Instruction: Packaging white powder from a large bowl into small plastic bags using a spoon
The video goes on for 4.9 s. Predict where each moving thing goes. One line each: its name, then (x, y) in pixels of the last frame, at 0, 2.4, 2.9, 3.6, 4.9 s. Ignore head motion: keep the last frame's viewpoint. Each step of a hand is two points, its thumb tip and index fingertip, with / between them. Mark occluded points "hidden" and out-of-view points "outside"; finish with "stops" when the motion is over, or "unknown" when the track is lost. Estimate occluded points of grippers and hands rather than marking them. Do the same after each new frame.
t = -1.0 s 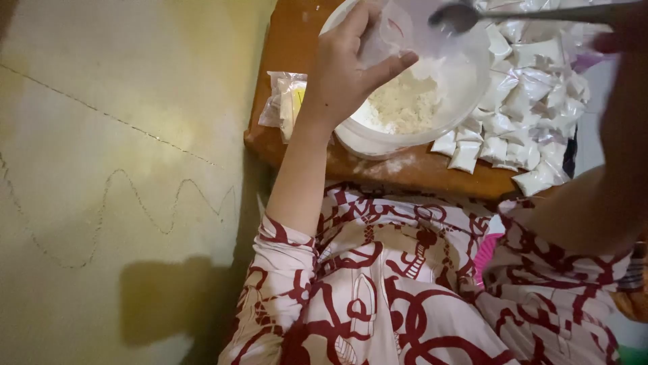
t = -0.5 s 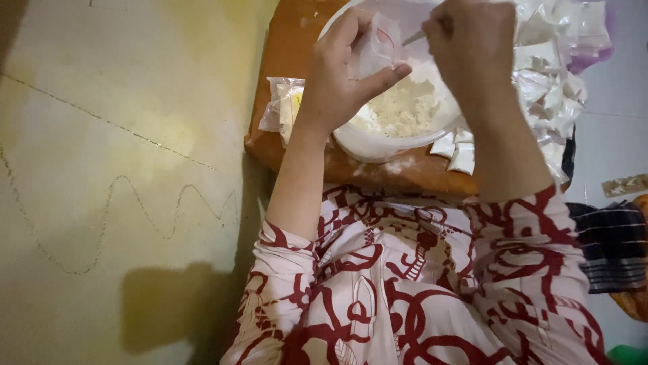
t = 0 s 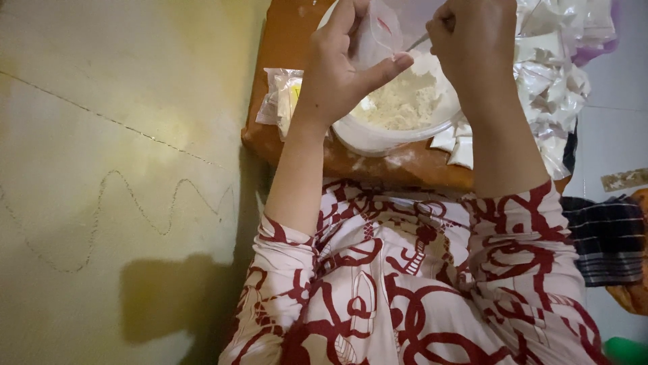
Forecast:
long metal spoon: (418, 42) (476, 17) (495, 8) (402, 70) hidden
small clear plastic bag: (379, 33) (393, 44) (386, 32) (377, 27) (382, 33)
left hand: (410, 57)/(373, 38) (420, 66)/(384, 42) (420, 53)/(380, 40) (409, 46)/outside (416, 61)/(377, 40)
right hand: (449, 29)/(450, 56) outside/(570, 18) (607, 16)/(581, 50) (431, 49)/(437, 62) unknown

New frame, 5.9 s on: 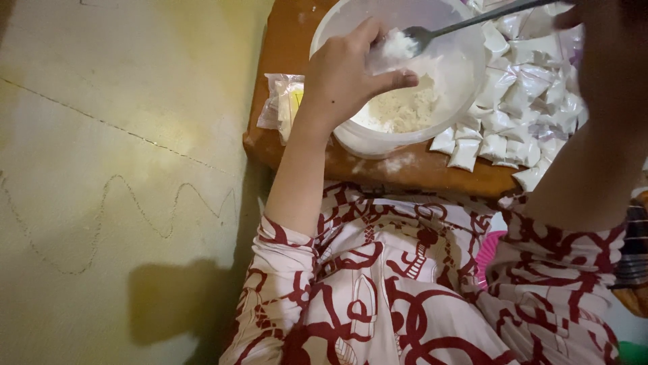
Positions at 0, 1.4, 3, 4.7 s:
long metal spoon: (474, 20) (391, 82) hidden hidden
small clear plastic bag: (388, 51) (376, 39) (389, 49) (389, 54)
left hand: (422, 82)/(379, 51) (407, 64)/(360, 52) (421, 82)/(383, 41) (425, 83)/(383, 51)
right hand: (608, 22)/(586, 44) (424, 53)/(418, 80) unknown

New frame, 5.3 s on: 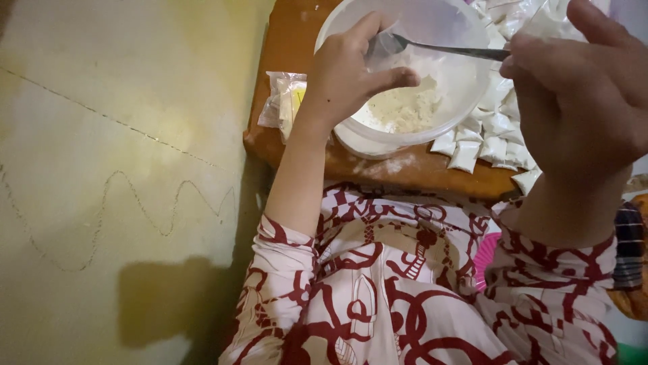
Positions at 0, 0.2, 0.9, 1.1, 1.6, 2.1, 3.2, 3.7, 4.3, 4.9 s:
long metal spoon: (451, 49) (461, 45) (519, 9) (476, 30) (416, 45) (395, 79) (418, 27) (445, 26) (477, 25) (471, 27)
small clear plastic bag: (385, 49) (386, 46) (382, 38) (381, 28) (380, 32) (382, 33) (376, 30) (380, 36) (388, 45) (385, 39)
left hand: (424, 80)/(396, 42) (419, 73)/(398, 33) (404, 63)/(398, 25) (399, 50)/outside (402, 61)/(389, 16) (409, 59)/(388, 27) (401, 52)/(382, 33) (408, 58)/(378, 40) (421, 69)/(386, 35) (415, 59)/(382, 40)
right hand: (515, 49)/(522, 56) (539, 42)/(544, 46) (620, 41)/(594, 61) (560, 1)/(550, 21) (441, 27)/(456, 42) (434, 56)/(439, 59) (441, 0)/(439, 17) unknown

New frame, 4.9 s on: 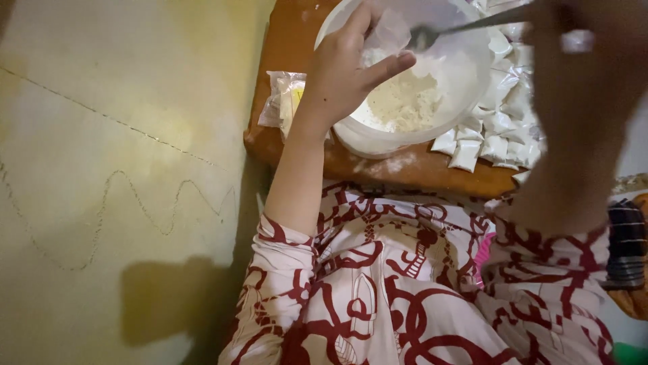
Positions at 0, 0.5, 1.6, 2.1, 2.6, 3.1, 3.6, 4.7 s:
long metal spoon: (471, 25) (401, 80) (414, 46) (466, 16) (466, 22) (466, 27) (463, 32) (403, 73)
small clear plastic bag: (385, 38) (384, 40) (385, 39) (383, 43) (393, 51) (387, 50) (378, 37) (379, 34)
left hand: (415, 58)/(382, 39) (416, 59)/(375, 46) (417, 62)/(371, 49) (417, 67)/(373, 50) (420, 80)/(383, 48) (419, 73)/(387, 43) (411, 56)/(393, 24) (403, 56)/(391, 26)
right hand: outside/(531, 22) (442, 52)/(445, 57) (442, 30)/(431, 48) outside unknown

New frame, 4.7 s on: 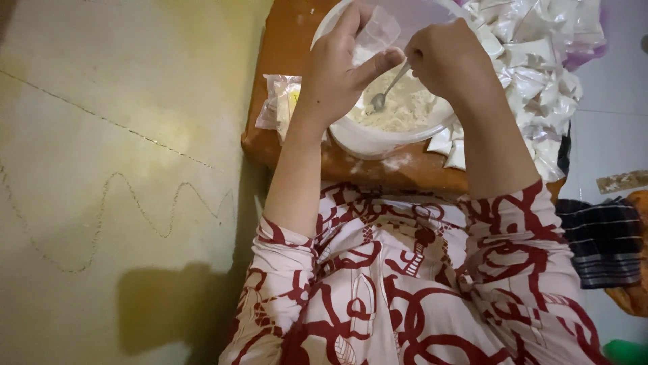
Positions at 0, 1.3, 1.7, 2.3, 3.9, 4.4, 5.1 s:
long metal spoon: (400, 74) hidden (466, 16) hidden hidden (469, 29) (478, 23)
small clear plastic bag: (376, 35) (373, 39) (382, 47) (374, 35) (371, 36) (377, 38) (379, 43)
left hand: (400, 56)/(388, 27) (398, 61)/(369, 45) (411, 72)/(377, 36) (396, 58)/(381, 27) (398, 58)/(378, 22) (402, 60)/(376, 41) (409, 67)/(375, 43)

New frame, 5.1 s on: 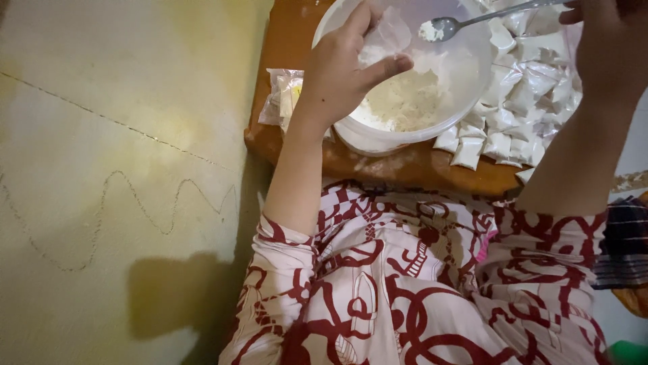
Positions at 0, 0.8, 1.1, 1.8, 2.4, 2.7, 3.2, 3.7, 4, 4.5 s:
long metal spoon: (488, 16) (458, 35) (479, 8) (403, 69) (403, 71) (396, 73) (426, 20) outside outside (463, 30)
small clear plastic bag: (384, 38) (382, 34) (380, 25) (377, 25) (381, 30) (382, 31) (378, 33) (382, 39) (386, 42) (386, 44)
left hand: (414, 63)/(380, 37) (412, 57)/(385, 27) (397, 48)/outside (405, 47)/(374, 24) (411, 51)/(379, 29) (413, 53)/(376, 34) (409, 54)/(378, 32) (412, 61)/(381, 25) (415, 66)/(379, 35) (415, 67)/(378, 46)
right hand: outside (549, 16)/(542, 50) outside/(556, 15) (433, 40)/(435, 58) (433, 48)/(434, 69) (414, 53)/(409, 75) (463, 0)/outside outside outside outside/(574, 2)

